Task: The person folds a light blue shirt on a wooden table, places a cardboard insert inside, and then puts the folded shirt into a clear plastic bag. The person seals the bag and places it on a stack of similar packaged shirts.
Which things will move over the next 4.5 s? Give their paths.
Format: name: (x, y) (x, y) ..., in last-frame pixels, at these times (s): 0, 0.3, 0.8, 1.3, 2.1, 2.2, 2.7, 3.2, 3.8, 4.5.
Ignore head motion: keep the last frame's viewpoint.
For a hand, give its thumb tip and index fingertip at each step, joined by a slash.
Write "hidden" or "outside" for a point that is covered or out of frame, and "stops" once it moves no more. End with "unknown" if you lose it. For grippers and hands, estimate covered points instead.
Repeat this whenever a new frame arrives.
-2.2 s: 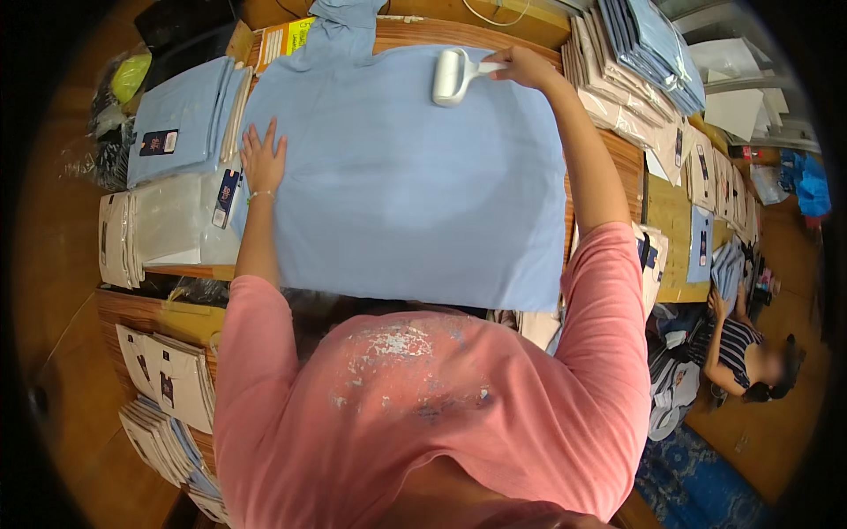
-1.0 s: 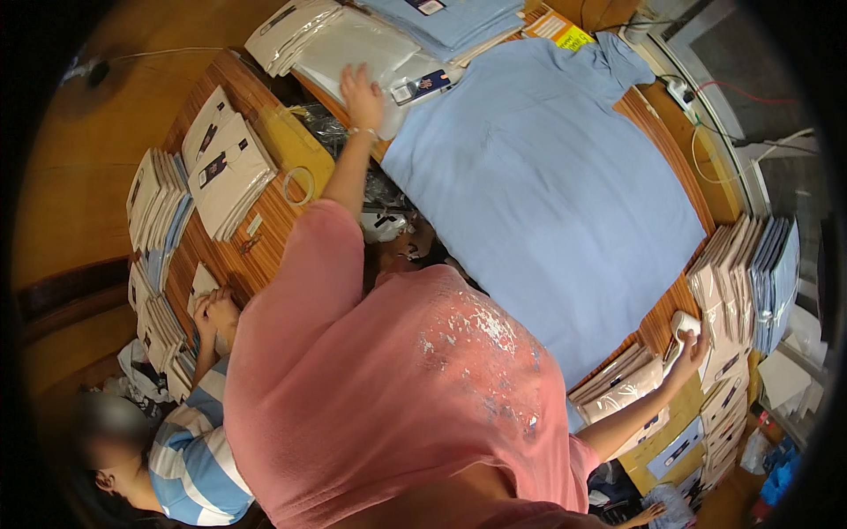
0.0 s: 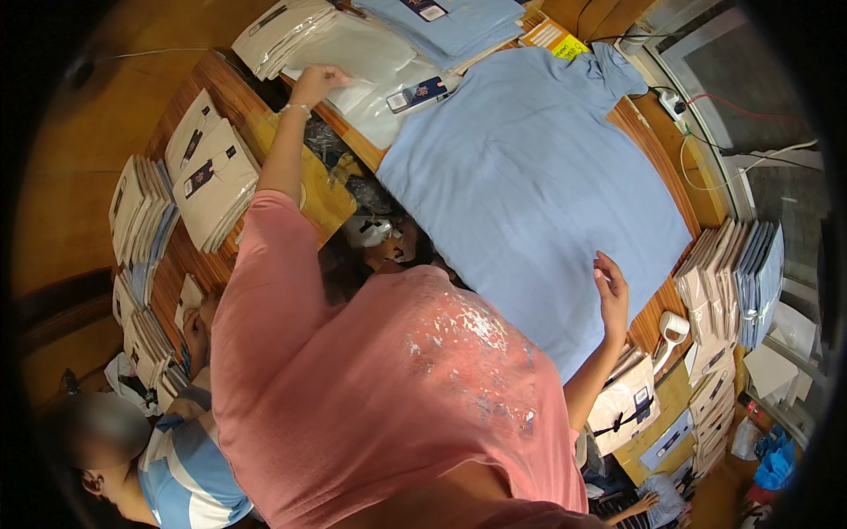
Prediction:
tan cardboard insert: hidden (394, 48) (540, 204) (506, 152) (493, 155) (494, 156) (492, 153) (485, 149) (485, 149) (497, 153)
left hand: (344, 75)/(341, 76) (386, 38)/(388, 26) (434, 133)/(436, 115) (465, 123)/(472, 102) (483, 90)/(475, 77) (487, 90)/(477, 77) (488, 88)/(481, 73) (447, 142)/(450, 121) (393, 134)/(379, 118) (400, 135)/(391, 112)
right hand: (596, 271)/(599, 255) (566, 229)/(581, 205) (565, 238)/(570, 230) (522, 181)/(525, 178) unknown

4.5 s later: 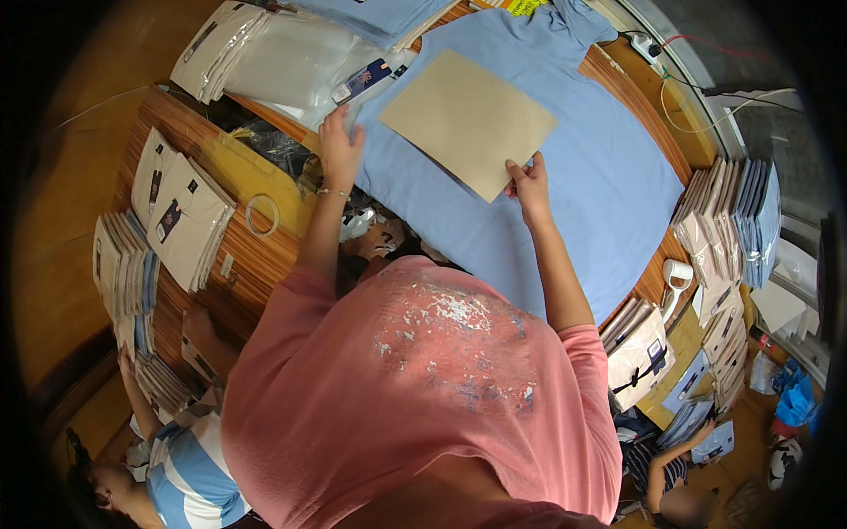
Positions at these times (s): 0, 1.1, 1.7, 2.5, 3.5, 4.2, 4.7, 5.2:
light blue shirt: (523, 165) (523, 165) (515, 168) (544, 166) (560, 162) (526, 173) (512, 172) (514, 177)
tan cardboard insert: (467, 124) (461, 118) (497, 119) stops
left hand: (360, 126)/(346, 105) (423, 151)/(423, 123) (397, 219)/(408, 223) (464, 126)/(455, 99) (523, 136)/(528, 127) (437, 103)/(427, 87) (432, 131)/(427, 100) (427, 136)/(442, 151)
right hand: (510, 160)/(514, 154) (498, 162)/(511, 139) (533, 352)/(531, 350) (624, 316)/(628, 310) (597, 258)/(624, 257) (530, 79)/(535, 82) (605, 47)/(613, 47) (625, 239)/(621, 227)

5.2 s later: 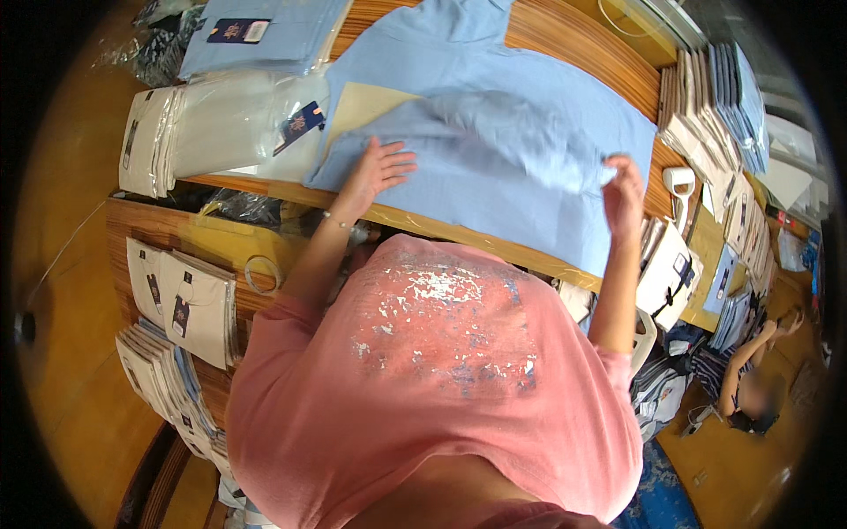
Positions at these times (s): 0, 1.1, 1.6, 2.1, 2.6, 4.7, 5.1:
light blue shirt: (483, 145) (508, 151) (504, 164) (497, 178) (468, 161) (493, 175) (492, 173)
left hand: (381, 142)/(403, 147) (431, 129)/(416, 93) (426, 14)/(403, 5) (352, 171)/(346, 162) (357, 193)/(358, 176) (553, 238)/(565, 230) (559, 245)/(562, 241)
right hand: (615, 172)/(607, 161) (636, 187)/(637, 179) (648, 135)/(649, 132) (638, 262)/(633, 251) (448, 87)/(430, 84) (610, 238)/(624, 228) (614, 239)/(622, 231)

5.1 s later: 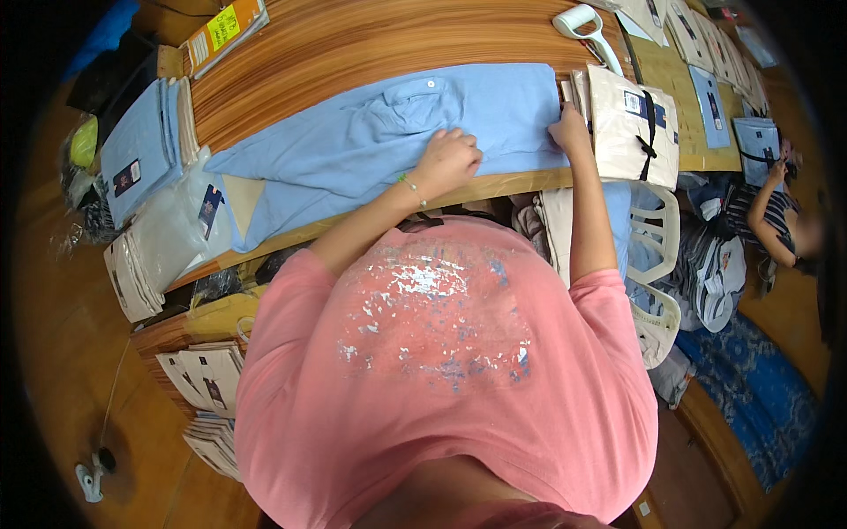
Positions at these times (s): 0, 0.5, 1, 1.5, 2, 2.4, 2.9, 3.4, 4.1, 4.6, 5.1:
light blue shirt: (394, 136) (383, 142) (350, 153) (341, 158) (381, 160) (389, 134) (385, 132) (383, 133) (378, 130) (373, 133) (369, 134)
tan cardboard insert: (242, 198) (242, 198) (242, 198) (239, 201) (306, 144) (335, 89) (330, 91) hidden hidden hidden hidden
left hand: (481, 162)/(483, 157) (487, 160)/(493, 139) (408, 135)/(381, 108) (477, 172)/(450, 130) (393, 185)/(410, 169) (309, 138)/(307, 133) (306, 142)/(303, 134) (297, 144)/(299, 146) (313, 153)/(305, 147) (425, 181)/(424, 177) (418, 206)/(413, 198)
right hand: (556, 122)/(563, 110) (543, 121)/(529, 92) (474, 131)/(456, 109) (465, 95)/(427, 103) (456, 123)/(426, 128) (387, 66)/(401, 56) (370, 59)/(371, 64) (365, 63)/(360, 63) (351, 62)/(350, 57) (350, 63)/(348, 56) (346, 64)/(343, 56)

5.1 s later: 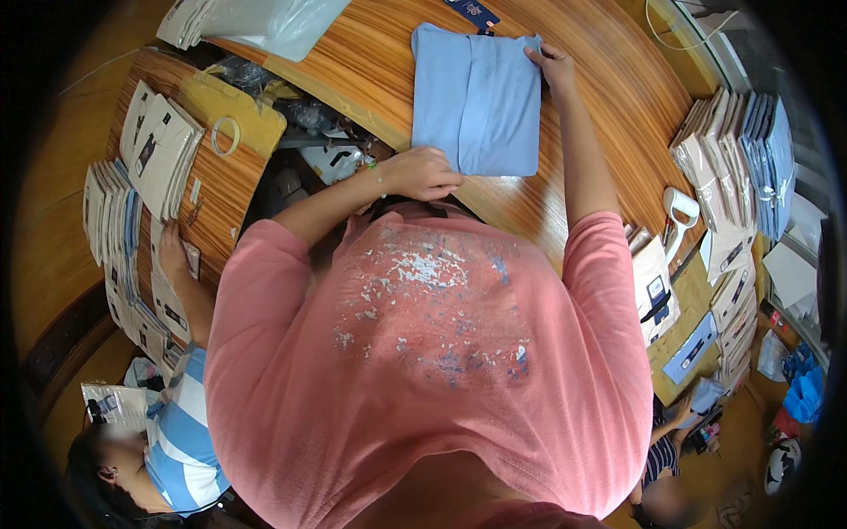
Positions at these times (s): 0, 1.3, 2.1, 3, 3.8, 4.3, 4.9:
light blue shirt: (476, 103) (527, 57) (486, 129) stops
small thread snips: hidden hidden hidden hidden hidden (618, 157) (505, 125)
left hand: (448, 185)/(451, 176) (452, 14)/(456, 1) (411, 137)/(411, 126) (400, 138)/(395, 126) (494, 125)/(492, 118) (491, 125)/(489, 117) (484, 120)/(484, 114)
right hand: (524, 49)/(528, 43) (605, 81)/(611, 75) (499, 206)/(503, 207) (527, 209)/(531, 206) (651, 206)/(656, 207) (605, 157)/(612, 152) (497, 137)/(516, 128)

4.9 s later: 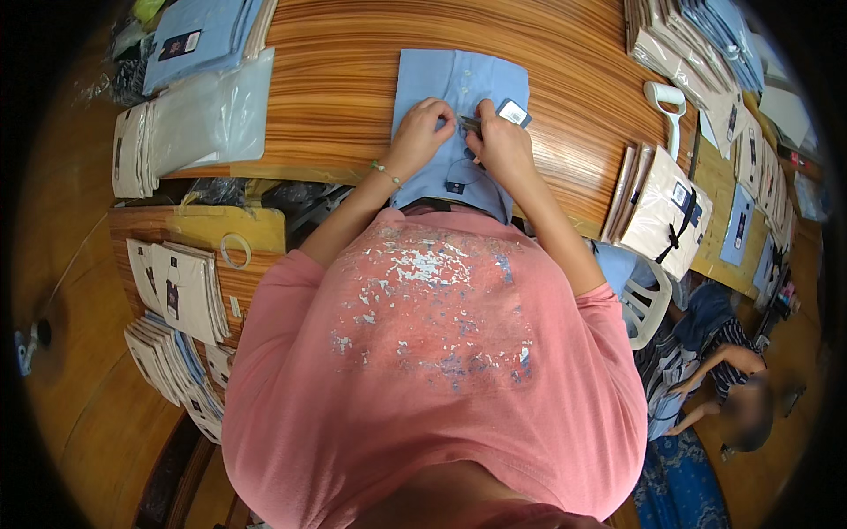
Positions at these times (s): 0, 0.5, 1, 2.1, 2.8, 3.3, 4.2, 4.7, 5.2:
small thread snips: (471, 124) (479, 118) (616, 116) (621, 127) stops
left hand: (450, 124)/(447, 119) (439, 123)/(434, 119) (430, 146)/(437, 127) (436, 59)/(425, 41) (398, 190)/(392, 182) (443, 195)/(461, 178) (236, 190)/(235, 188) (206, 127)/(195, 129) (200, 129)/(202, 131)
right hand: (471, 133)/(482, 116) (479, 122)/(489, 106) (589, 122)/(605, 112) (505, 69)/(513, 61) (510, 137)/(521, 127) (517, 216)/(506, 199) (533, 155)/(519, 143) (385, 158)/(373, 148) (244, 141)/(232, 134)

